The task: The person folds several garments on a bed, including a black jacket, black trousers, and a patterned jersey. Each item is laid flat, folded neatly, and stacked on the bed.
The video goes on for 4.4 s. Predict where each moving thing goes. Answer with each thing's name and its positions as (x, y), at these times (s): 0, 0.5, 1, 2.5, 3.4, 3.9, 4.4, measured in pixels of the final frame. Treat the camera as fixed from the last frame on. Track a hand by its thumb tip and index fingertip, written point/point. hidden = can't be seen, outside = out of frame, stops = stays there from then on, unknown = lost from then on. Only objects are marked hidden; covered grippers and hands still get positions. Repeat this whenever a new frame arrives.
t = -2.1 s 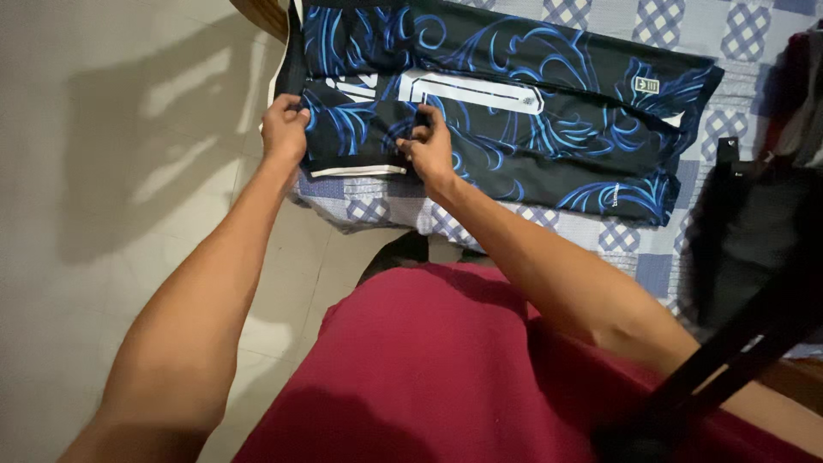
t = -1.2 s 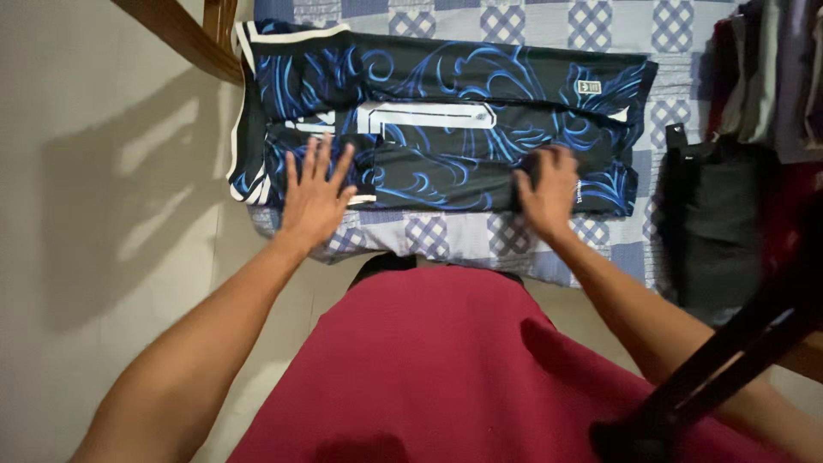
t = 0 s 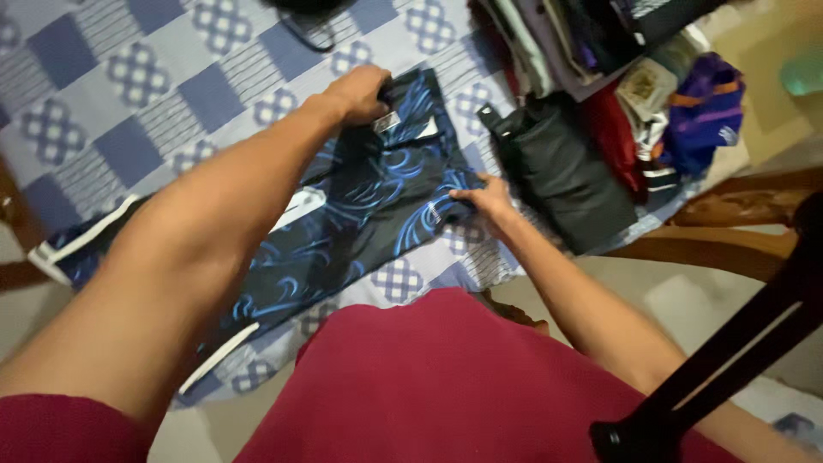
black jersey with blue swirl pattern: (328, 225) (329, 217) (269, 236) (265, 253) (298, 197) (266, 217) (279, 224)
left hand: (383, 111)/(384, 90) (413, 101)/(418, 72) (355, 97)/(359, 90) (323, 141)/(343, 138) unknown
right hand: (453, 194)/(461, 181) (451, 199)/(457, 187) (416, 223)/(427, 195) (386, 252)/(392, 234) (416, 206)/(424, 191) (296, 331)/(283, 318) (355, 245)/(378, 220)

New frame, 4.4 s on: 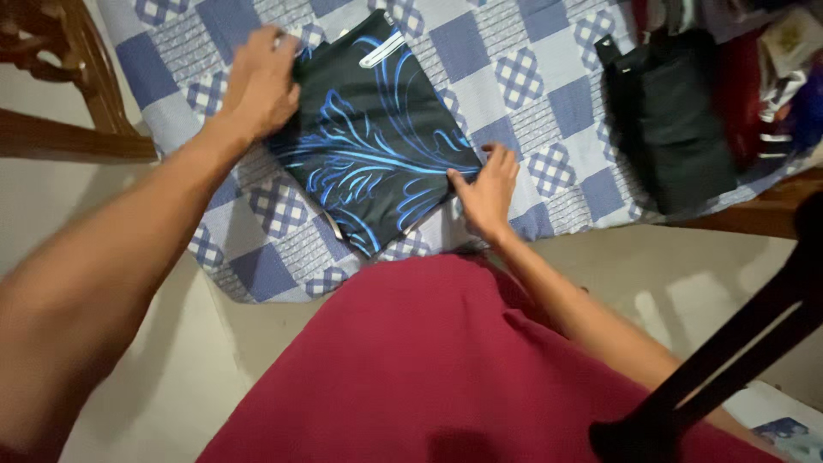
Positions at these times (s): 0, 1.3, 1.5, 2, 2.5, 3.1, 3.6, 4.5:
black jersey with blue swirl pattern: (373, 139) outside outside (504, 17) (486, 19) outside outside outside
left hand: (291, 86)/(295, 45) outside outside (402, 40)/(396, 7) outside outside outside outside
right hand: (445, 175)/(475, 153) outside outside (556, 130)/(577, 112) (543, 30)/(548, 45) (604, 2)/outside outside outside

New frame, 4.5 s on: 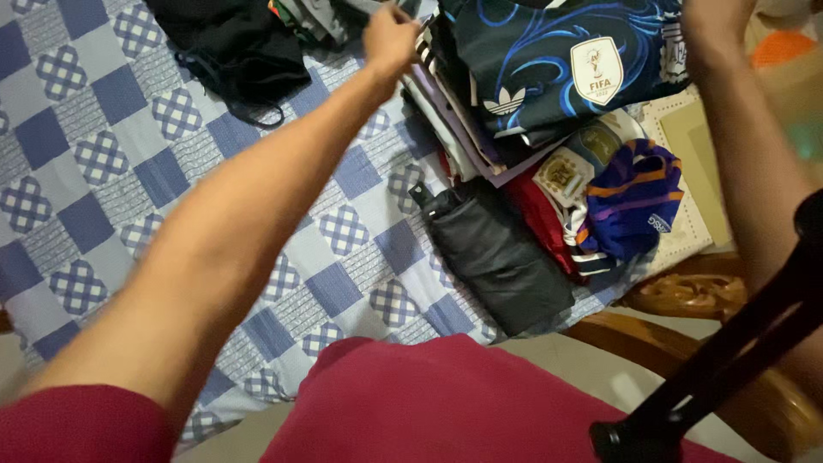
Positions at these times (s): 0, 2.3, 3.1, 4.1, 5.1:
green jersey with red stripes: hidden hidden (288, 334) (255, 371) (245, 293)
grey buttoned shirt: (328, 19) hidden (225, 306) stops
left hand: (418, 26)/(409, 28) (221, 177)/(234, 175) (164, 406)/(174, 403) outside (110, 366)/(104, 357)

